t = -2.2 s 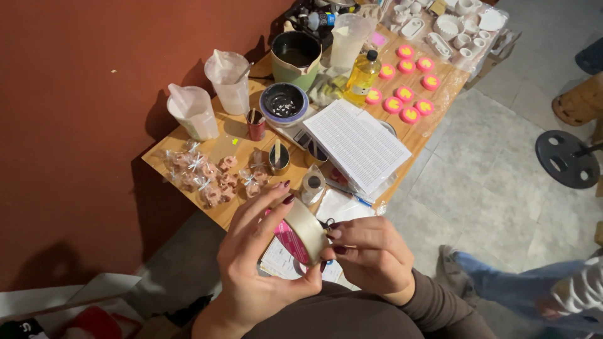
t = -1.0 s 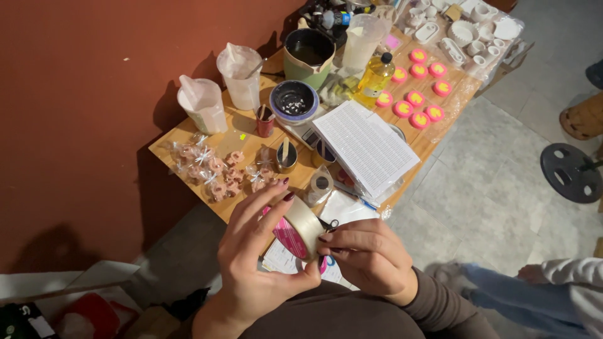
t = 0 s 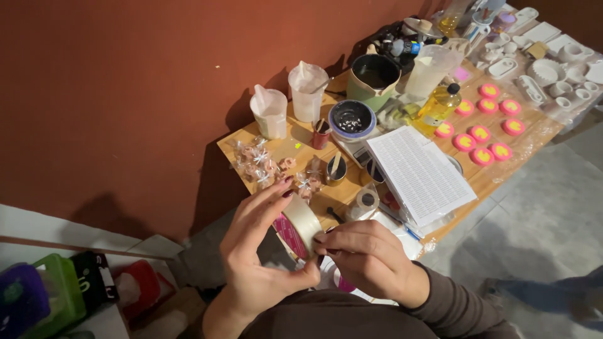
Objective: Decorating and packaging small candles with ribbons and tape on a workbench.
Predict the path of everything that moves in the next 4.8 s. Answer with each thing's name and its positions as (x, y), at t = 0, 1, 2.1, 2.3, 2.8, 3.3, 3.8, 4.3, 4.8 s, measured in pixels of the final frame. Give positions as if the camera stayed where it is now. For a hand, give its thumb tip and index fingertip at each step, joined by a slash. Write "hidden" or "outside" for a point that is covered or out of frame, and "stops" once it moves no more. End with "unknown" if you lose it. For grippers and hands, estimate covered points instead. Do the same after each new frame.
clear tape roll with pink core: (296, 227) (290, 224) (313, 189) (329, 181) (351, 198) (336, 211) (332, 221) (331, 222) (345, 227)
left hand: (308, 251)/(286, 195) (309, 246)/(279, 190) (326, 209)/(309, 156) (339, 201)/(326, 146) (358, 226)/(352, 161) (345, 241)/(336, 177) (339, 250)/(332, 188) (341, 251)/(332, 187) (350, 254)/(346, 191)
right hand: (328, 248)/(339, 254) (317, 249)/(330, 250) outside outside (369, 225)/(386, 227) (349, 238)/(375, 245) (348, 245)/(369, 255) (350, 255)/(367, 263) (360, 257)/(378, 266)

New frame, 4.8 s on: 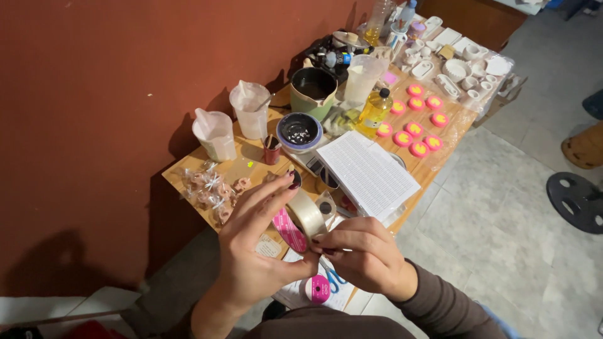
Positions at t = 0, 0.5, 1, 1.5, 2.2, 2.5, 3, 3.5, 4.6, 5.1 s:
clear tape roll with pink core: (300, 221) (306, 222) (307, 232) (308, 232) (309, 236) (309, 233) (309, 234) (309, 234) (304, 234) (287, 255)
left hand: (310, 246)/(292, 187) (318, 247)/(301, 191) (318, 253)/(304, 199) (318, 254)/(309, 203) (322, 257)/(311, 206) (320, 251)/(312, 204) (319, 254)/(314, 203) (318, 256)/(309, 203) (312, 265)/(306, 199) (296, 260)/(292, 246)
right hand: (321, 247)/(336, 250) (326, 247)/(338, 251) (337, 249)/(351, 236) (341, 245)/(349, 238) (336, 251)/(346, 237) (338, 246)/(348, 238) (340, 245)/(347, 239) (335, 255)/(349, 232) (323, 216)/(320, 211) (315, 236)/(312, 231)

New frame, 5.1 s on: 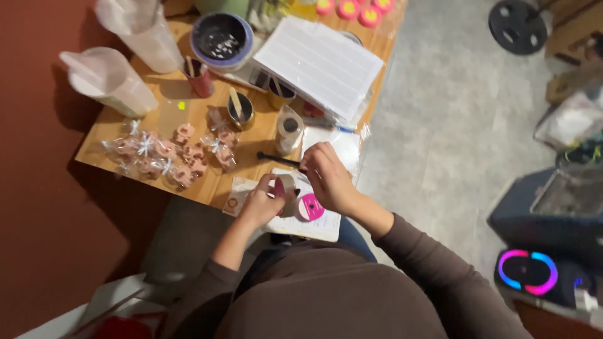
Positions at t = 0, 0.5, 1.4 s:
clear tape roll with pink core: (284, 194) (281, 199) (295, 201)
right hand: (310, 168)/(307, 165) (304, 177)/(303, 175) (294, 172)/(296, 168)

